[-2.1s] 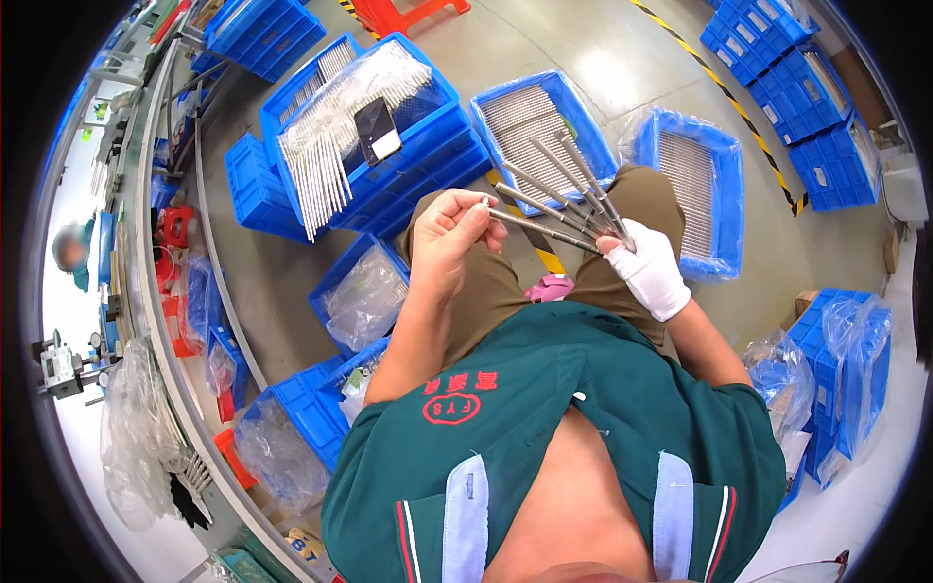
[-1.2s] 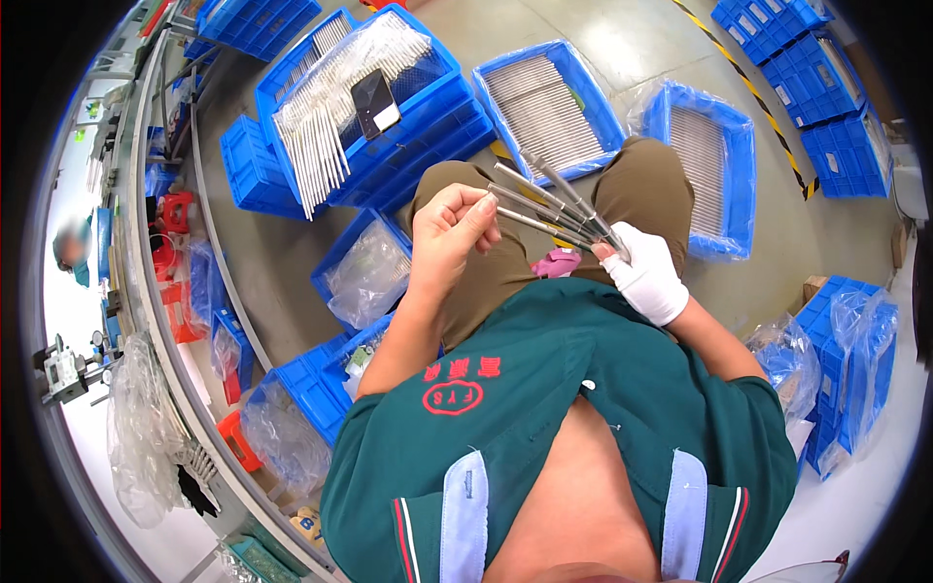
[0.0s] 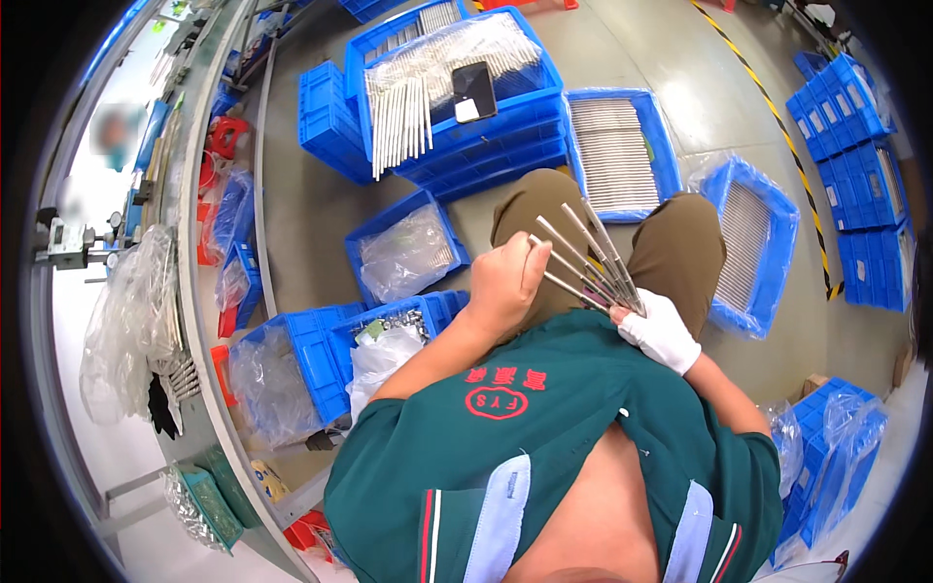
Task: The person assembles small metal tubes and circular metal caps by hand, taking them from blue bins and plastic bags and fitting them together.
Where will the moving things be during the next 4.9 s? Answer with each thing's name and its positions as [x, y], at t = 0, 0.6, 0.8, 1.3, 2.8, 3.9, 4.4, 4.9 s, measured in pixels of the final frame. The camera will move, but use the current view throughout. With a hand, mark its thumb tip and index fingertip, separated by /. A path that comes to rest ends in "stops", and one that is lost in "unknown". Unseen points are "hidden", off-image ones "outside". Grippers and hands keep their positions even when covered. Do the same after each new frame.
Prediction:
small round metal cap: hidden hidden hidden [524, 214] [586, 244] [519, 212] [562, 220] [537, 201]
thin metal rod: [576, 291] [577, 266] [590, 274] [588, 275] [593, 264] [591, 294] [585, 299] [585, 317]
thin metal rod: [571, 267] [578, 249] [591, 257] [590, 254] [576, 241] [586, 262] [577, 267] [571, 292]
thin metal rod: [574, 254] [582, 237] [594, 247] [594, 241] [583, 222] [593, 240] [583, 244] [575, 266]
thin metal rod: [590, 245] [597, 229] [609, 240] [609, 233] [598, 211] [613, 230] [600, 226] [589, 246]
thin metal rod: [606, 240] [611, 226] [623, 238] [622, 231] [615, 217] [630, 226] [622, 223] [608, 238]
left hand: [552, 248]/[537, 253] [515, 212]/[507, 234] [497, 221]/[501, 258] [514, 195]/[542, 208] [580, 251]/[583, 230] [522, 216]/[534, 208] [559, 234]/[568, 214] [533, 206]/[546, 198]
right hand: [614, 309]/[614, 314] [617, 288]/[622, 293] [629, 292]/[638, 301] [634, 281]/[645, 297] [629, 268]/[641, 280] [635, 281]/[641, 291] [628, 285]/[634, 301] [622, 298]/[622, 308]

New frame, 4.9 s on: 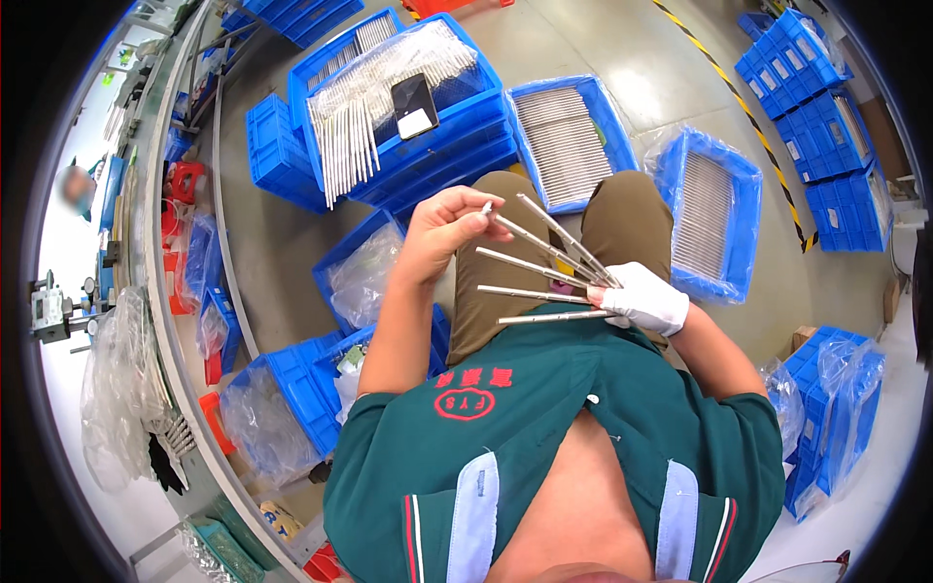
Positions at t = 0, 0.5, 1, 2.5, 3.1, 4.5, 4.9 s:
small round metal cap: [487, 210] [491, 209] [497, 228] [509, 239] hidden hidden hidden
thin metal rod: [554, 316] [544, 316] [543, 307] [534, 300] [550, 301] stops
thin metal rod: [535, 268] [529, 265] [531, 277] [531, 283] [551, 287] stops
thin metal rod: [564, 235] [560, 232] [563, 238] [555, 220] [559, 222] [596, 207] [581, 276]
left hand: [483, 216]/[496, 205] [487, 227]/[500, 200] [492, 242]/[505, 220] [511, 257]/[520, 230] [527, 233]/[525, 243] [576, 259]/[551, 251] [592, 261]/[565, 253]
right hand: [588, 292]/[589, 301] [586, 294]/[592, 303] [588, 291]/[597, 298] [583, 274]/[589, 293] [582, 260]/[595, 272] [596, 263]/[614, 282] [612, 276]/[623, 273]

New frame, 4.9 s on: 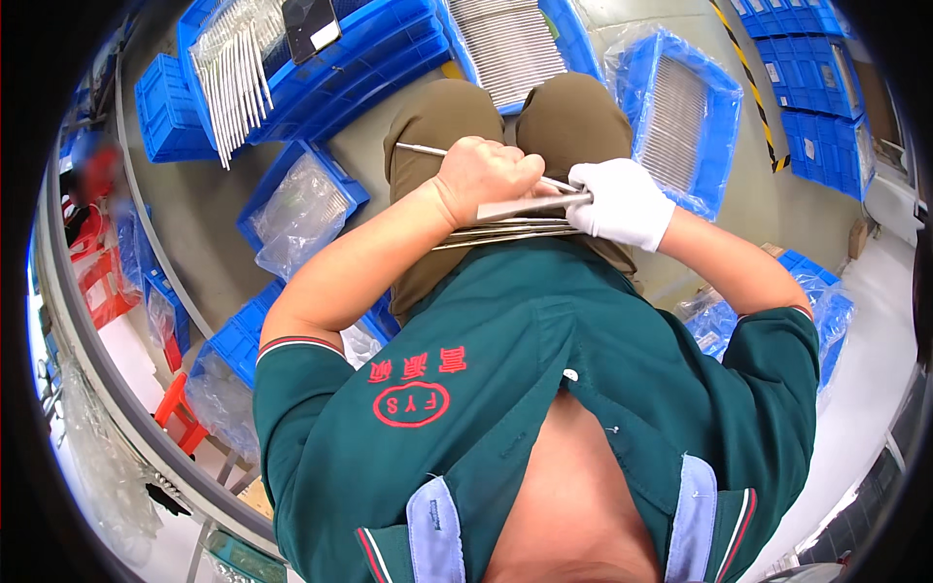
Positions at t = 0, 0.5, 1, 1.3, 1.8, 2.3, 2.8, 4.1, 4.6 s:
small round metal cap: hidden hidden hidden hidden hidden [535, 143] [530, 150] [511, 151] [439, 124]
thin metal rod: [488, 165] [493, 160] [456, 97] [235, 73] hidden hidden hidden hidden hidden
thin metal rod: [536, 204] [562, 173] [625, 110] [616, 111] [594, 124] [491, 171] [489, 169] [518, 156] [561, 164]
left hand: [551, 187]/[515, 178] [557, 173]/[516, 167] [459, 101]/[458, 86] [245, 61]/[238, 53] [261, 48]/[249, 47] [493, 116]/[527, 134] [500, 144]/[518, 144] [511, 167]/[506, 126] [437, 126]/[446, 117]
right hand: [575, 206]/[588, 200] [590, 171]/[605, 170] [597, 159]/[611, 177] [589, 159]/[602, 175] [574, 171]/[586, 186] [520, 158]/[529, 139] [521, 173]/[519, 133] [575, 174]/[582, 177] [614, 184]/[608, 184]

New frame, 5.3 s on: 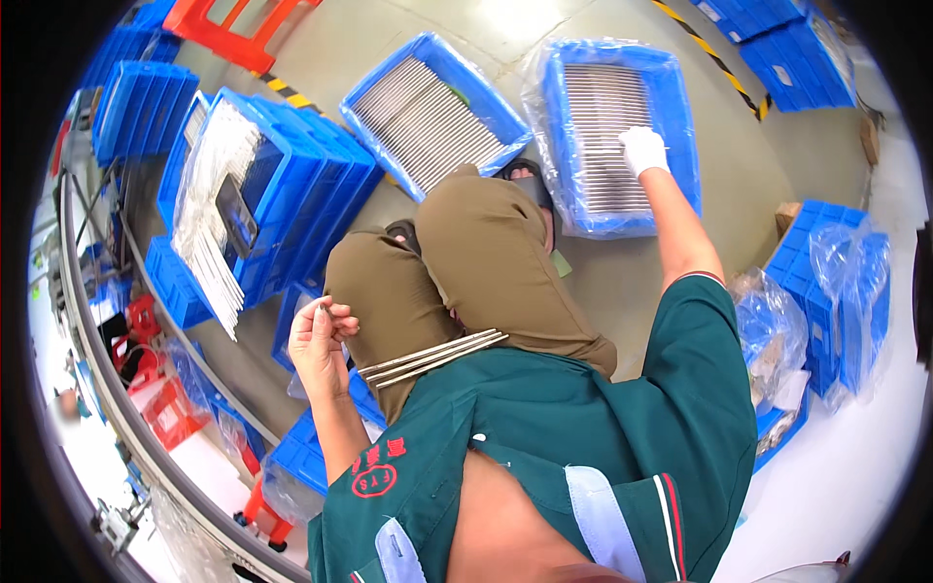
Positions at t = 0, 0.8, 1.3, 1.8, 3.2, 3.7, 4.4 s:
small round metal cap: [324, 305] hidden hidden [337, 343] [324, 313] [326, 310] hidden
thin metal rod: [436, 357] [436, 357] [436, 357] [436, 357] [436, 357] [436, 357] [416, 360]
thin metal rod: [429, 351] [429, 351] [414, 349] [367, 344] [633, 131] [607, 144] hidden
left hand: [319, 312]/[326, 300] [308, 345]/[317, 333] [305, 354]/[318, 339] [316, 345]/[342, 333] [314, 317]/[323, 304] [320, 315]/[329, 304] [299, 338]/[311, 324]
right hand: [625, 143]/[624, 143] [489, 247]/[478, 231] [451, 337]/[461, 327] [427, 322]/[433, 314] [649, 149]/[652, 151] [619, 140]/[618, 143] [453, 337]/[454, 321]

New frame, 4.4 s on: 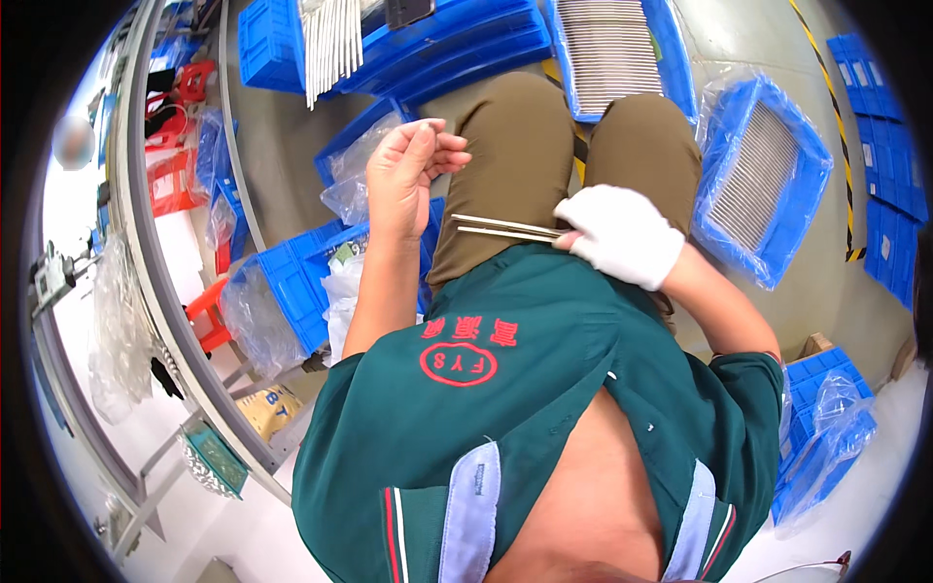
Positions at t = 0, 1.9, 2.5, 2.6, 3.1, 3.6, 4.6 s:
small round metal cap: hidden [456, 119] [477, 112] [476, 115] [458, 137] [439, 161] [479, 146]
thin metal rod: [525, 236] [525, 236] [525, 236] [525, 236] [525, 236] [540, 185] [560, 178]
thin metal rod: [525, 227] [786, 178] [743, 177] hidden hidden hidden hidden
left hand: [424, 128]/[441, 125] [442, 118]/[458, 114] [471, 113]/[480, 115] [470, 115]/[480, 116] [440, 112]/[456, 112] [419, 150]/[451, 154] [475, 151]/[491, 137]
right hand: [578, 230]/[583, 217] [776, 207]/[776, 207] [752, 181]/[751, 182] [750, 181]/[747, 182] [623, 194]/[624, 180] [596, 204]/[600, 197] [603, 199]/[622, 209]

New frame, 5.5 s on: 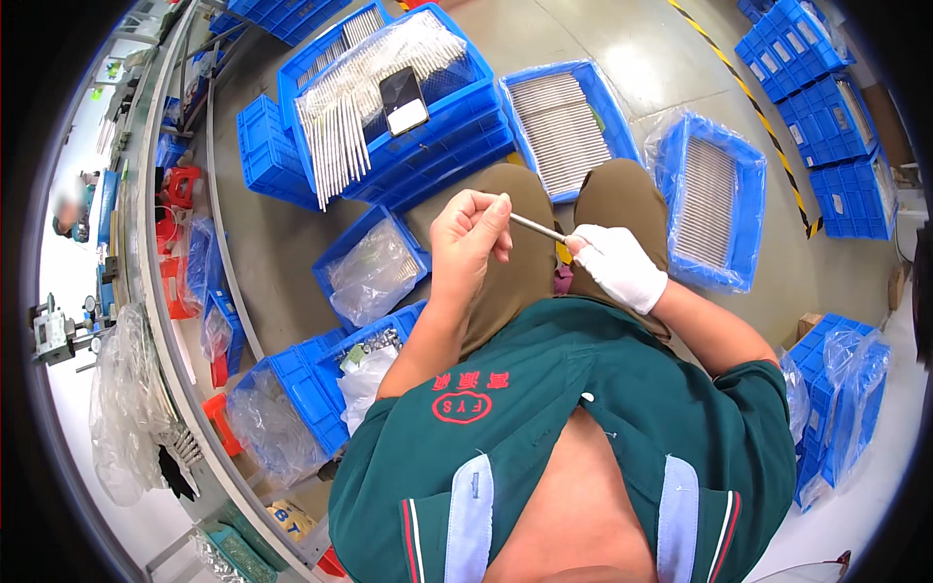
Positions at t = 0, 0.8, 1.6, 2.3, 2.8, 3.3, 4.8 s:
small round metal cap: hidden [525, 177] hidden hidden hidden hidden [554, 200]
thin metal rod: [536, 227] hidden [545, 251] [556, 229] [551, 238] [505, 172] hidden
left hand: [504, 203]/[507, 209] [522, 205]/[537, 213] [583, 269]/[557, 263] [600, 231]/[568, 235] [591, 249]/[556, 244] [497, 179]/[497, 176] [518, 161]/[535, 173]
right hand: [571, 243]/[577, 257] [559, 207]/[550, 225] [612, 302]/[636, 294] [628, 228]/[639, 222] [632, 284]/[651, 278] [601, 245]/[621, 252] [555, 213]/[558, 197]

